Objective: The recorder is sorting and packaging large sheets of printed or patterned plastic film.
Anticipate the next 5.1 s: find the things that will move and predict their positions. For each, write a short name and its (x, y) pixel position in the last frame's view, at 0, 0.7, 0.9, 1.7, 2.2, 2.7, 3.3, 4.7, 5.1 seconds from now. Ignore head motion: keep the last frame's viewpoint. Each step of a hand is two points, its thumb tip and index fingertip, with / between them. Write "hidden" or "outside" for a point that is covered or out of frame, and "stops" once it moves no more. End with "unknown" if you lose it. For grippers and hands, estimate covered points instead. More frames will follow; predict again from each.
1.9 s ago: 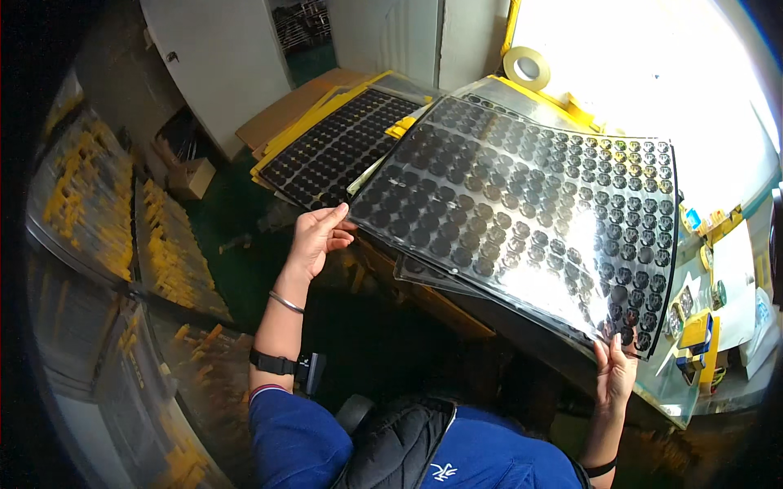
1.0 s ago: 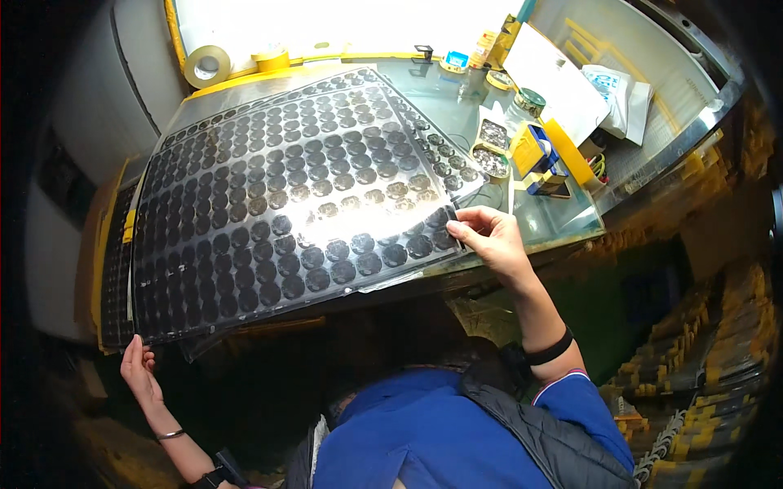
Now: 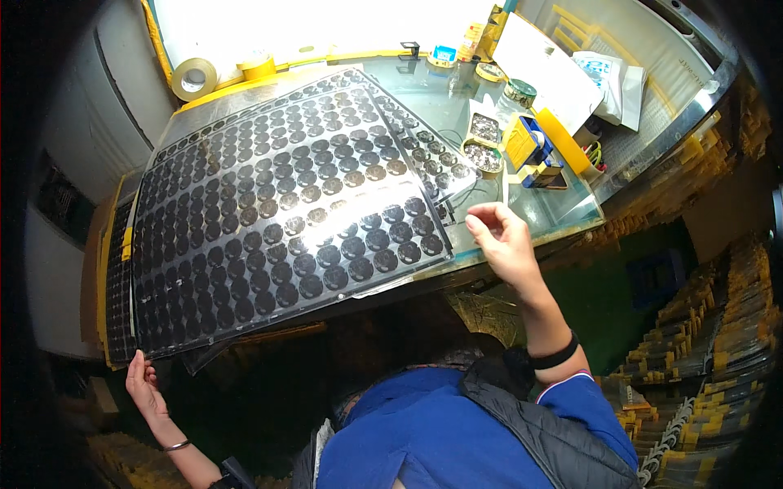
clear film sheet with black round prints: (281, 208) (280, 203) (280, 206) (241, 215) (233, 181) (213, 210) (226, 209) (224, 175) (226, 172)
left hand: (136, 352)/(137, 350) (138, 351)/(140, 350) (139, 348)/(141, 348) (137, 326)/(139, 331) (135, 270)/(132, 263) (131, 198)/(114, 198) (120, 197)/(113, 202) (104, 189)/(100, 178) (105, 181)/(108, 178)
right hand: (468, 221)/(469, 216) (438, 226)/(444, 240) (442, 224)/(445, 237) (416, 172)/(404, 158) (443, 165)/(435, 149) (463, 171)/(453, 165) (478, 183)/(477, 167) (501, 157)/(496, 145) (497, 154)/(489, 143)

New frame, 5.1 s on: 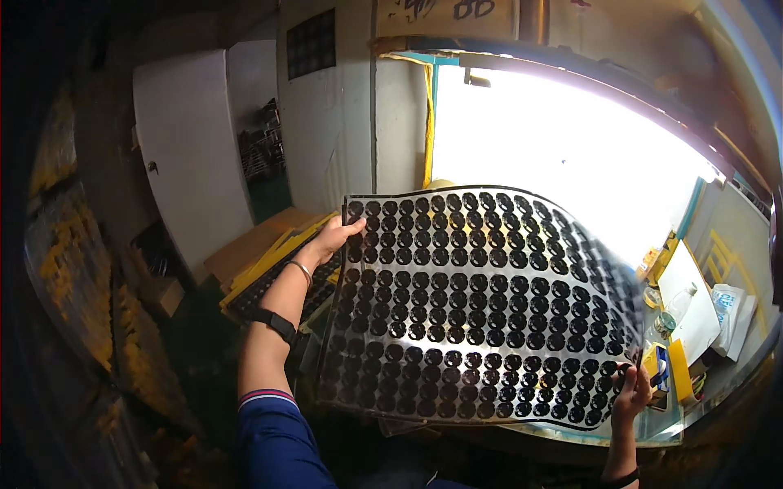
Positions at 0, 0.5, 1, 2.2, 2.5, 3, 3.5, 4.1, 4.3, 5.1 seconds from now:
clear film sheet with black round prints: (477, 306) (483, 311) (486, 311) (400, 348) (293, 315) (263, 275) (296, 287) (313, 307) stops
clear film sheet with black round prints: (485, 332) (485, 332) (485, 332) (485, 332) (485, 332) (485, 332) (485, 332) (476, 339) (481, 339) (489, 304)
clear film sheet with black round prints: hidden hidden hidden hidden (367, 340) (367, 340) (367, 340) (367, 340) (367, 340) (469, 340)
left hand: (365, 226)/(366, 225) (361, 261)/(365, 269) (360, 266)/(362, 246) (261, 362)/(268, 354) (214, 385)/(217, 379) (238, 318)/(234, 320) (285, 343)/(275, 343) (380, 398)/(387, 411) (399, 400)/(403, 411) (449, 396)/(449, 368)
right hand: (631, 371)/(630, 362) (633, 364)/(630, 359) (634, 364)/(633, 358) (558, 372)/(558, 352) (535, 386)/(538, 367) (529, 398)/(532, 379) (530, 397)/(532, 378) (527, 398)/(529, 383) (527, 401)/(529, 387) (528, 356)/(524, 338)

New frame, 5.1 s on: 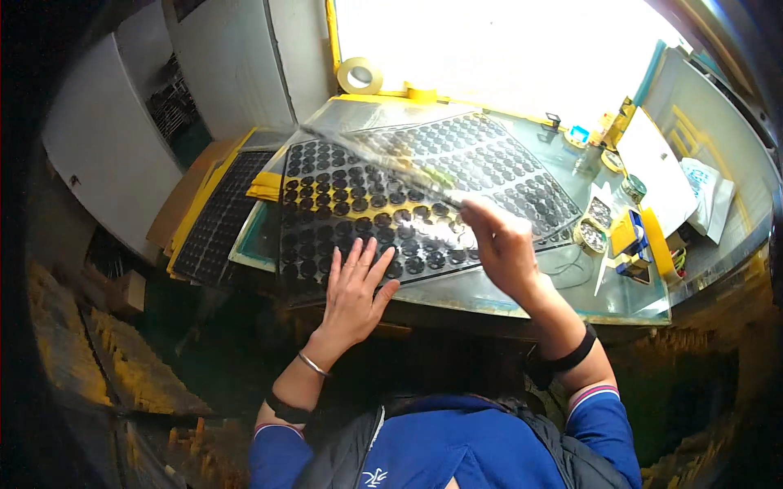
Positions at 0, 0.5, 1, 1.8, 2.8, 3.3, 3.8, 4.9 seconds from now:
clear film sheet with black round prints: (422, 171) (580, 71) (676, 158) (515, 173) (360, 249) (357, 238) (357, 245) (376, 238)
clear film sheet with black round prints: (404, 214) (390, 206) hidden hidden (377, 143) stops
left hand: (394, 284)/(387, 251) (414, 261)/(398, 218) unknown
right hand: (471, 218)/(460, 195) (667, 127)/(642, 95) unknown

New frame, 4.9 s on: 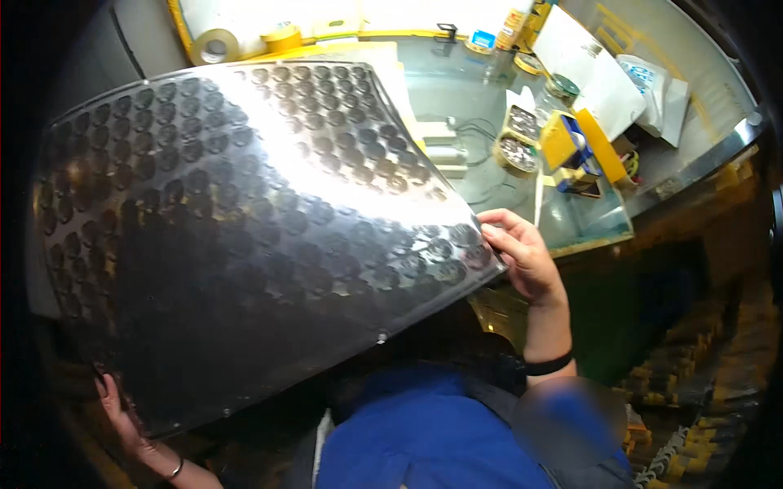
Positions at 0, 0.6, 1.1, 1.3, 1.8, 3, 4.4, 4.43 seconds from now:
clear film sheet with black round prints: (257, 232) (235, 231) (281, 164) (285, 168) (234, 206) (243, 211) (296, 208) (296, 208)
clear film sheet with black round prints: (154, 158) (154, 158) (154, 158) (152, 355) (275, 204) (283, 194) (292, 216) (292, 216)
left hand: (107, 376)/(106, 359) (99, 310)/(103, 291) (139, 342)/(151, 343) (152, 345)/(159, 346) (173, 369)/(181, 354) (173, 365)/(179, 356) (160, 362)/(164, 359) (160, 363)/(164, 359)
right hand: (494, 227)/(483, 218) (480, 193)/(472, 168) (476, 190)/(467, 160) (482, 183)/(475, 155) (490, 167)/(479, 142) (498, 174)/(488, 144) (458, 193)/(458, 170) (457, 193)/(458, 169)

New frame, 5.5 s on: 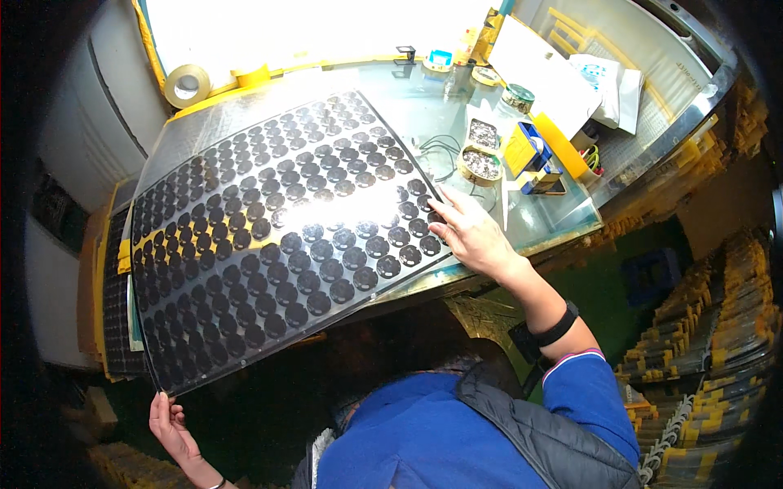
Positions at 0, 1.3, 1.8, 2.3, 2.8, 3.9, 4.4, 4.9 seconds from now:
clear film sheet with black round prints: (281, 238) (253, 282) (274, 260) (274, 245) (297, 241) (88, 285) (124, 305) (125, 302)
clear film sheet with black round prints: (281, 238) (253, 282) (274, 260) (274, 245) (297, 241) (88, 285) hidden hidden
left hand: (158, 394)/(160, 390) (163, 400)/(169, 409) (132, 301)/(129, 301) (121, 268)/(126, 265) (133, 371)/(152, 368) (111, 386)/(108, 388) (170, 354)/(170, 359) (168, 356)/(175, 359)
right hand: (438, 225)/(437, 200) (471, 210)/(460, 207) (434, 185)/(427, 184) (447, 189)/(441, 188) (436, 191)/(427, 190) (465, 197)/(458, 188) (472, 200)/(466, 191) (471, 198)/(466, 192)

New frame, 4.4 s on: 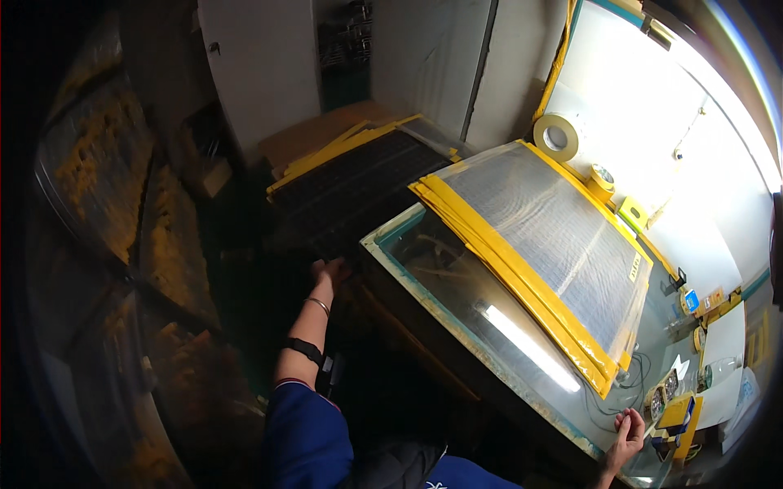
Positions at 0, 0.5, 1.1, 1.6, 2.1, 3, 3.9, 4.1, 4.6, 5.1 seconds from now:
stack of black patterned film sheets: hidden hidden hidden (356, 190) (339, 154) (138, 301) (112, 430) (110, 429) (114, 422) hidden
left hand: (337, 258)/(330, 258) (330, 254)/(330, 261) (333, 229)/(325, 228) (328, 230)/(328, 231) (278, 174)/(275, 169) (117, 363)/(114, 347) (148, 460)/(147, 470) (154, 458)/(153, 469) (129, 453)/(133, 464) (558, 335)/(569, 305)
right hand: (630, 417)/(632, 409) (630, 416)/(631, 409) (628, 416)/(630, 410) (627, 417)/(629, 412) (625, 417)/(626, 411) (611, 424)/(611, 414) (616, 421)/(615, 412) stops

